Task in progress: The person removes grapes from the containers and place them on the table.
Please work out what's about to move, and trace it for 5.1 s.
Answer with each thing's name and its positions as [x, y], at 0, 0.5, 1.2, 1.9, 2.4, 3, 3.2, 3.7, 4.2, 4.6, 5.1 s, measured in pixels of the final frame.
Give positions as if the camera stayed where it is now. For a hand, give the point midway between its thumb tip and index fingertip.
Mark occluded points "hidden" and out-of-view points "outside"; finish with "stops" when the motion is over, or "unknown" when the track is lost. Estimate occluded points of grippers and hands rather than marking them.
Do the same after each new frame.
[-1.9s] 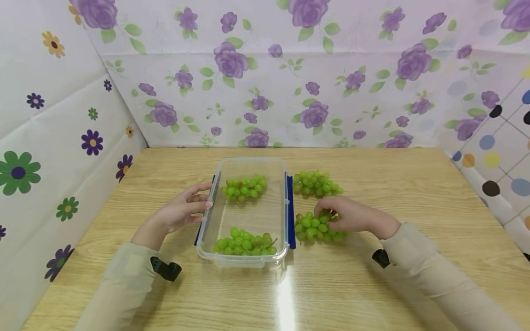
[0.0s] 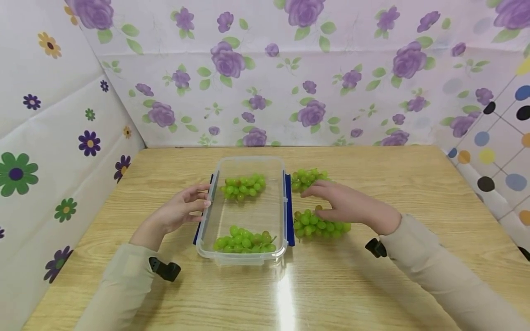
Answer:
right hand: [302, 204] [286, 200] [264, 206] [250, 217] [241, 223] [235, 232] [234, 234] [233, 238] stops

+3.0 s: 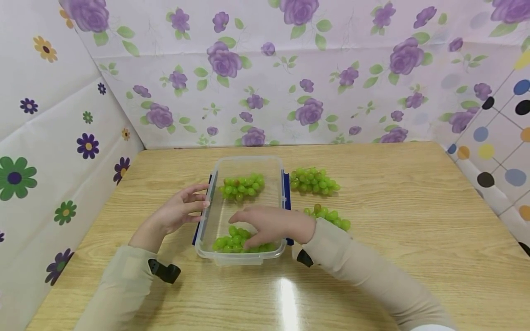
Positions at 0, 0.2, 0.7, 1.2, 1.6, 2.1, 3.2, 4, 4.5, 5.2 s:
green grape bunch: [242, 242] [242, 242] [242, 242] [242, 242] [241, 242] [243, 242] [245, 242] [250, 244] [250, 243] [250, 233]
right hand: [234, 232] [233, 234] [232, 237] [233, 238] [232, 240] [234, 239] [239, 238] [249, 243] [250, 240] [250, 230]

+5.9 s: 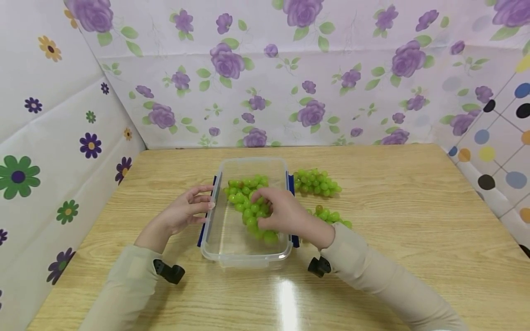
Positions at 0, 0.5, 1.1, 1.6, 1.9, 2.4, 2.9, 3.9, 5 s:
green grape bunch: [256, 216] [263, 206] [274, 192] [292, 180] [304, 176] [321, 174] [333, 175] [347, 181] [353, 191]
right hand: [254, 212] [259, 201] [274, 186] [293, 175] [305, 171] [323, 170] [334, 171] [350, 179] [357, 187]

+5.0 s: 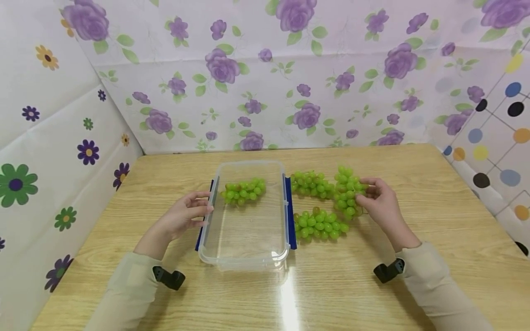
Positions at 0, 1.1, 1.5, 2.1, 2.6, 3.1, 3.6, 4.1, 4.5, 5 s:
right hand: [353, 188] [351, 191] [349, 190] [347, 190] [346, 189] [347, 184] [338, 176] [319, 169] [304, 166] [286, 165]

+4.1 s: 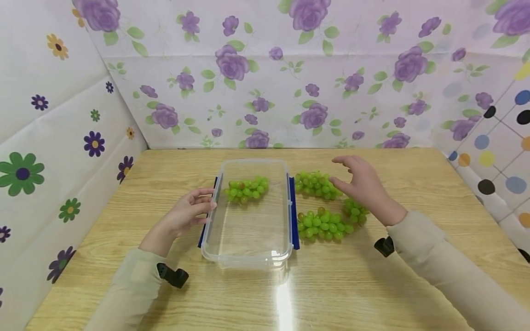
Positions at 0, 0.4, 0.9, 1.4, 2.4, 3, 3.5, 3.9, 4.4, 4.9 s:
right hand: [327, 170] [312, 166] [294, 164] [276, 166] [251, 177] [243, 181] [239, 185] [239, 190] stops

